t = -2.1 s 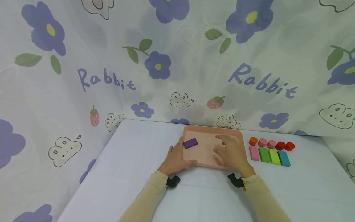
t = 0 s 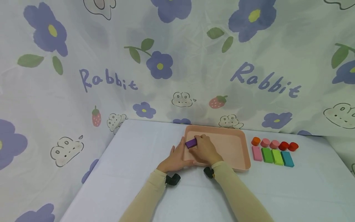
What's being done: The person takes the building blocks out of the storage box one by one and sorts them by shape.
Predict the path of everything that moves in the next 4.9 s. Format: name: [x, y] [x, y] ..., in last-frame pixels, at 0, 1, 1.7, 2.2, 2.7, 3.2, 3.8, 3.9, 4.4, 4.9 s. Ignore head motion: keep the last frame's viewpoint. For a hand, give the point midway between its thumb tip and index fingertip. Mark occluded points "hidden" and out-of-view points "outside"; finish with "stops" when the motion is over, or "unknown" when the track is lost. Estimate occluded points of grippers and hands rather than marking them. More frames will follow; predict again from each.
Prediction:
purple rectangular block: [191, 143] [192, 144] [194, 144] [199, 143] [204, 144] [213, 145] [230, 147] [232, 147] [247, 148] [260, 152]
right hand: [186, 143] [189, 143] [189, 144] [193, 144] [197, 145] [208, 147] [225, 149] [229, 150] [243, 150] [257, 155]

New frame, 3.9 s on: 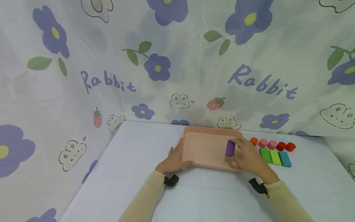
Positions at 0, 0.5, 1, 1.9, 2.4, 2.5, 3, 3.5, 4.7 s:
purple rectangular block: [230, 148] [244, 149] [257, 153] [283, 157] [293, 157] [294, 158] [297, 160] [296, 161] [294, 161]
right hand: [226, 150] [241, 151] [254, 155] [279, 160] [291, 160] [293, 161] stops

